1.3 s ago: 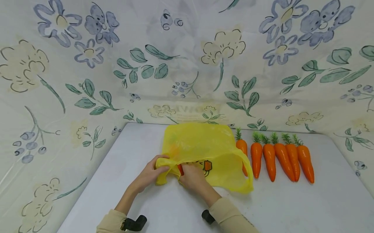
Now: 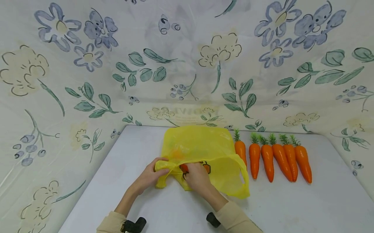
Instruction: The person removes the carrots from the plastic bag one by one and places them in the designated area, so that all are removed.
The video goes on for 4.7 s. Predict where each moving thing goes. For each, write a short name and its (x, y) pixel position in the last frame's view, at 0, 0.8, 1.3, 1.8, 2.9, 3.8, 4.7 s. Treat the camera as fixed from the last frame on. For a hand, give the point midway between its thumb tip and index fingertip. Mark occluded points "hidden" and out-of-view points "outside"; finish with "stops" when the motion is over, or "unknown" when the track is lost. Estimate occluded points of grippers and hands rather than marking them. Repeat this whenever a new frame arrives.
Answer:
orange carrot with green top: (183, 166) (191, 171) (200, 174) (200, 179) (199, 177) (223, 156) (264, 147)
right hand: (177, 168) (188, 177) (197, 182) (198, 187) (199, 185) (220, 165) (261, 158)

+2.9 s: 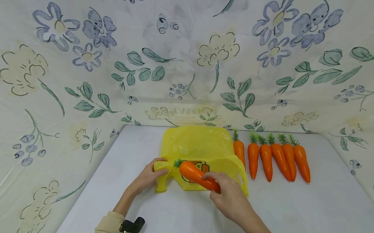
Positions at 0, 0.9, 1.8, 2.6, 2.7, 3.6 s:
orange carrot with green top: (198, 176) (221, 155) (262, 147) (307, 144) (310, 147) (313, 159)
right hand: (197, 184) (219, 164) (259, 157) (302, 155) (306, 157) (307, 169)

